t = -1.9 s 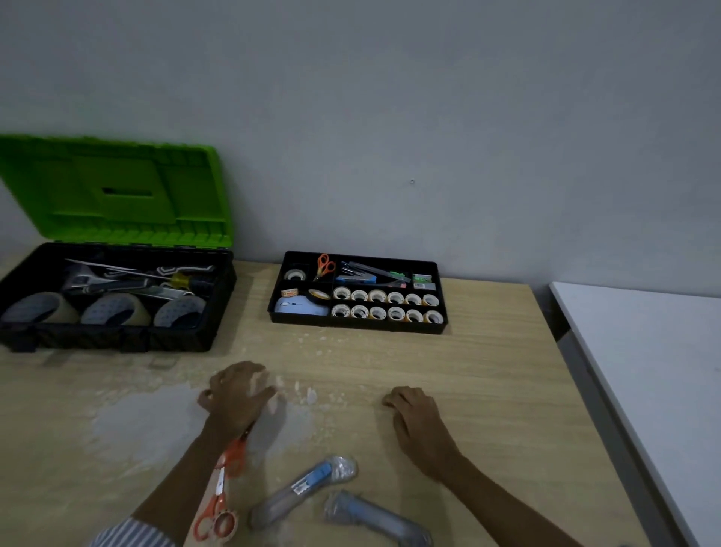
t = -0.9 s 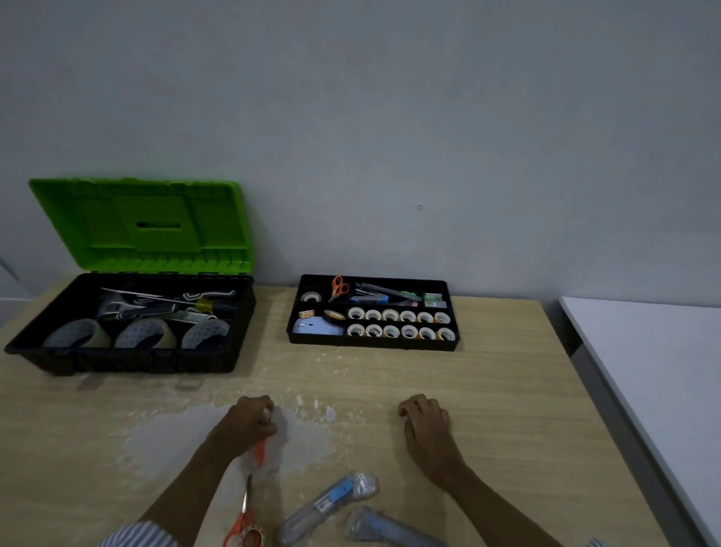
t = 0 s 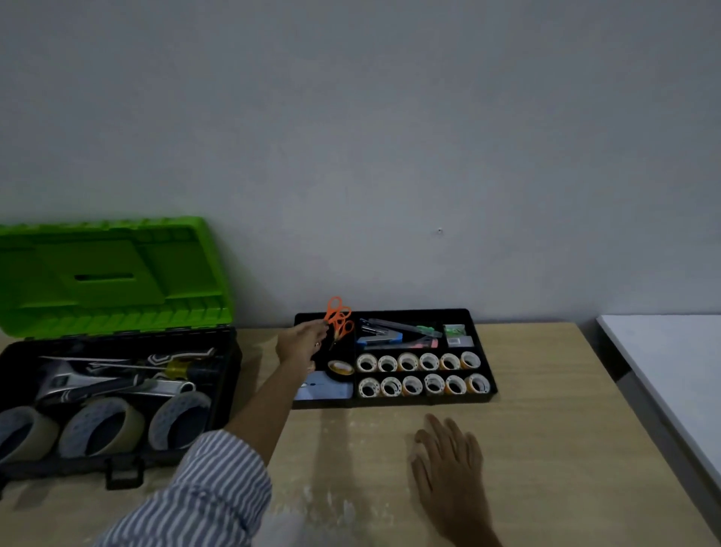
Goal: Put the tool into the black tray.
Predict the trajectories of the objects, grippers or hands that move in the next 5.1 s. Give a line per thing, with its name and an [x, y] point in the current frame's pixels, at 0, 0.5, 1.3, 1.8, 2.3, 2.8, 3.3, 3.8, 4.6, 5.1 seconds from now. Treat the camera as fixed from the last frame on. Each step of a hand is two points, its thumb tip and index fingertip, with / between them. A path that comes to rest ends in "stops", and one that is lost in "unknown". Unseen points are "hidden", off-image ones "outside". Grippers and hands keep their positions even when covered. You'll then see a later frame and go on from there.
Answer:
orange-handled scissors: [332, 312] [340, 325] stops
small tape roll: outside outside outside outside outside outside outside outside [322, 382] [328, 387]
left hand: [323, 326]/[323, 326] [334, 332]/[338, 336] [335, 330]/[340, 322] [335, 332]/[340, 326] [327, 430]/[330, 431] outside outside outside [314, 373]/[308, 379] [313, 380]/[311, 373]
right hand: [417, 464]/[419, 452] [415, 459]/[418, 444] [414, 457]/[416, 437] [415, 458]/[418, 440] [419, 468]/[422, 433] [411, 515]/[419, 467] [410, 529]/[418, 476] [411, 535]/[418, 479] [406, 532]/[416, 469] [406, 533]/[416, 469]

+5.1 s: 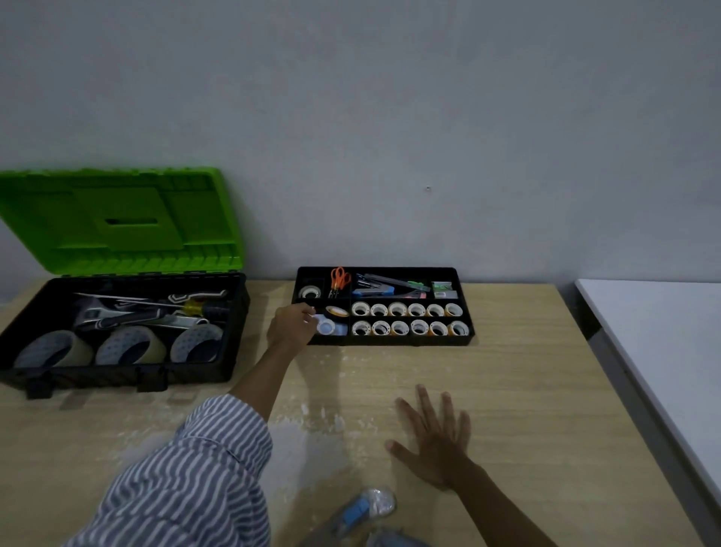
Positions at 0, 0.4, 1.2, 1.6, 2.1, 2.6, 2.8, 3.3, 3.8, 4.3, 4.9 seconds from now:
orange-handled scissors: [255, 539] [255, 539] [260, 542] [243, 539] [294, 397] [328, 267] [333, 273] [338, 275] stops
left hand: [312, 318]/[311, 314] [313, 344]/[312, 344] [257, 510]/[233, 522] [262, 491]/[246, 474] [294, 377]/[293, 371] [317, 275]/[312, 271] [323, 282]/[318, 279] [342, 284]/[338, 281] [349, 286]/[339, 287] [344, 291]/[332, 293] [343, 296]/[329, 296]
right hand: [387, 443]/[399, 396] [388, 442]/[400, 396] [388, 442]/[400, 397] [388, 443]/[399, 397] [386, 441]/[400, 394] [380, 432]/[398, 408] [380, 431]/[399, 406] [383, 420]/[401, 402] [383, 415]/[402, 393] stops

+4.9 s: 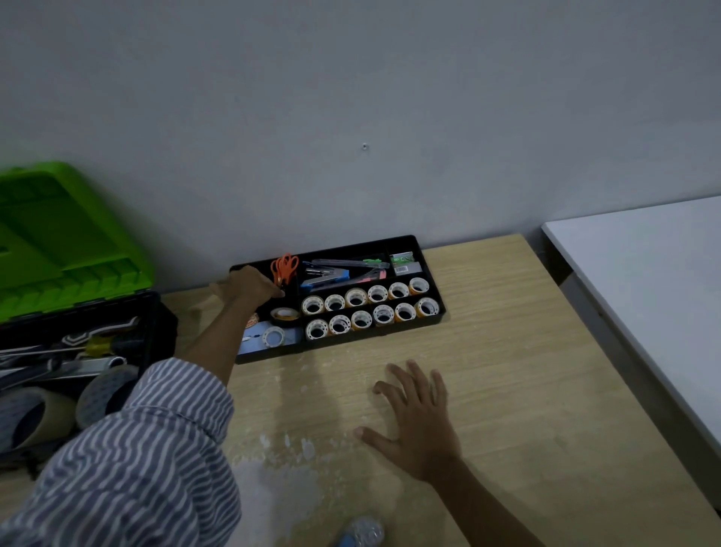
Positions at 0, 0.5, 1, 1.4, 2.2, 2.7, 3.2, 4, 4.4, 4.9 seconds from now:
blue cutter in plastic wrap: [354, 538] [354, 538] [354, 538] [354, 538] [354, 538] [354, 538] [354, 538] [334, 534] [313, 474] [306, 306]
left hand: [288, 295]/[272, 296] [290, 294]/[265, 297] [283, 282]/[274, 286] [281, 281]/[269, 268] [279, 283]/[271, 268] [263, 282]/[255, 262] [251, 396]/[261, 378] outside/[331, 509] [325, 502]/[319, 465] [309, 316]/[309, 288]
right hand: [357, 427]/[375, 392] [357, 427]/[375, 388] [357, 426]/[375, 389] [358, 426]/[375, 389] [358, 426]/[376, 388] [360, 427]/[377, 388] [362, 423]/[377, 379] [376, 467]/[381, 413] [391, 456]/[381, 420] [379, 441]/[385, 389]

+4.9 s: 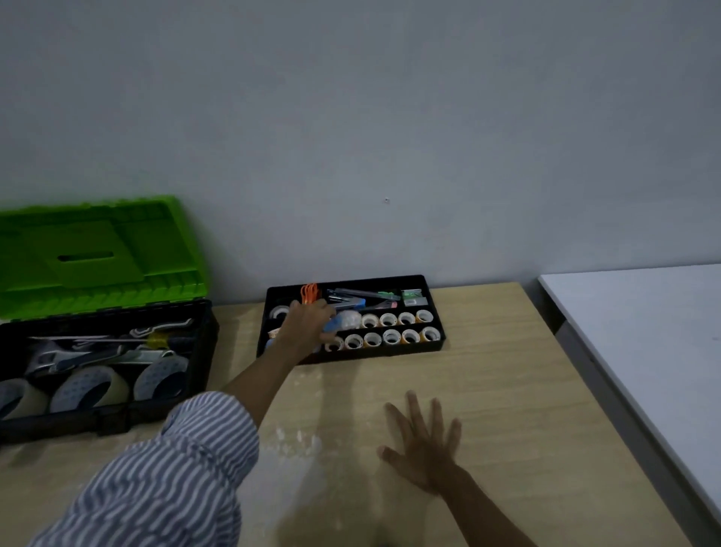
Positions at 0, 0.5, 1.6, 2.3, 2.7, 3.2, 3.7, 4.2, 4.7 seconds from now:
blue cutter in plastic wrap: [327, 324] [357, 305] stops
blue cutter in plastic wrap: outside outside outside outside [404, 543] [365, 332] [357, 293] [346, 289] [346, 289]
left hand: [329, 330]/[331, 308] [364, 300]/[360, 290] [327, 351]/[339, 334] [282, 439]/[267, 408] [284, 437]/[270, 407] [275, 405]/[271, 402] [276, 399]/[273, 388] stops
right hand: [379, 447]/[388, 403] [380, 449]/[384, 403] [379, 449]/[388, 402] [373, 528]/[380, 508] [367, 528]/[385, 512] [384, 311]/[377, 321] [384, 289]/[386, 295] [344, 307]/[352, 294] [310, 349]/[303, 347]

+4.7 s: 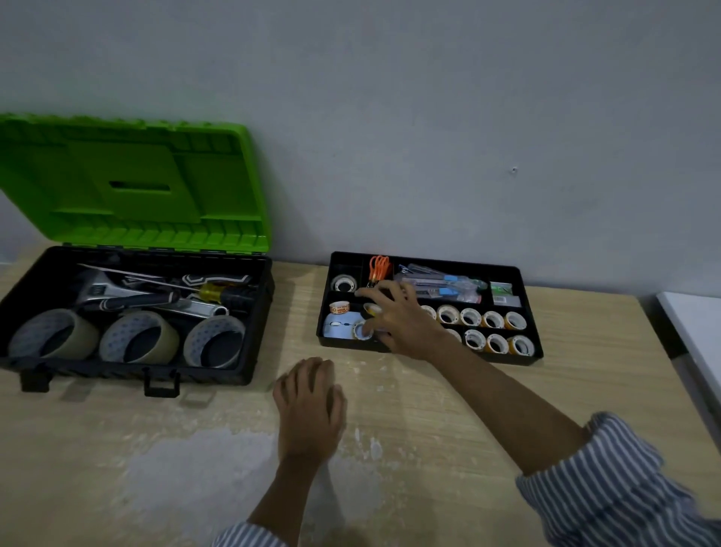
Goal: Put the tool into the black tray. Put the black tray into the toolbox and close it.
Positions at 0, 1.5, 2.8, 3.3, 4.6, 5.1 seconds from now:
small tape roll: [362, 329] [370, 295] [334, 281] stops
small yellowish tape roll: [373, 310] [373, 310] [362, 307] [377, 310] [78, 309] [78, 309]
black compartment tray: [428, 308] [428, 308] [428, 308] [428, 308] [430, 317] [396, 320]
left hand: [334, 386]/[327, 369] [334, 387]/[329, 368] [333, 388]/[328, 368] [334, 389]/[328, 371] [318, 303]/[318, 308] [258, 287]/[259, 297]
right hand: [377, 336]/[369, 332] [370, 313]/[373, 311] [366, 305]/[373, 312] [379, 308]/[377, 303] [541, 351]/[550, 339] [543, 372]/[554, 367]

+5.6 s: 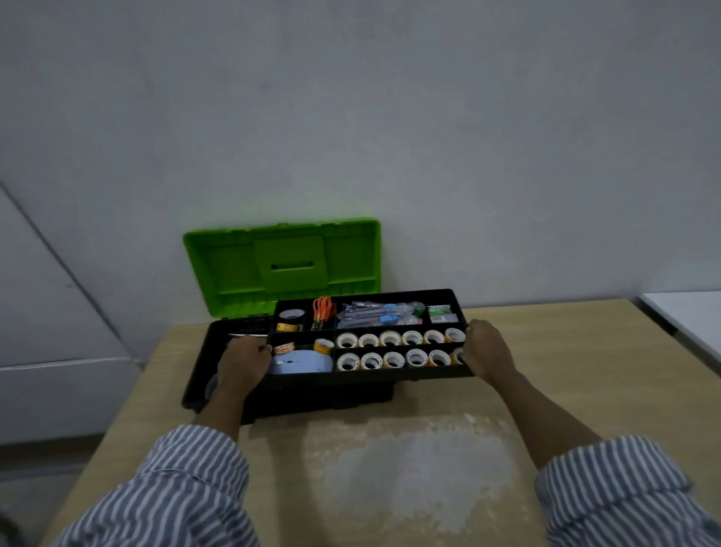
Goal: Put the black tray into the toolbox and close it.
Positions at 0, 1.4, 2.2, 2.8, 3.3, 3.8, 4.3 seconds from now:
black compartment tray: [366, 338] [290, 346] [290, 347] [291, 346] [290, 346] [290, 346] hidden
green toolbox lid: [288, 266] [288, 266] [288, 266] [288, 266] [291, 266] [291, 279] [296, 343]
left hand: [265, 342]/[262, 352] [193, 366]/[190, 367] [196, 367]/[198, 368] [198, 362]/[197, 363] [211, 262]/[188, 225] [215, 273]/[198, 277] [229, 378]/[224, 368]
right hand: [469, 344]/[471, 339] [388, 335]/[388, 338] [390, 348]/[387, 333] [388, 352]/[385, 333] [353, 238]/[363, 203] [350, 259]/[366, 263] [353, 366]/[372, 343]

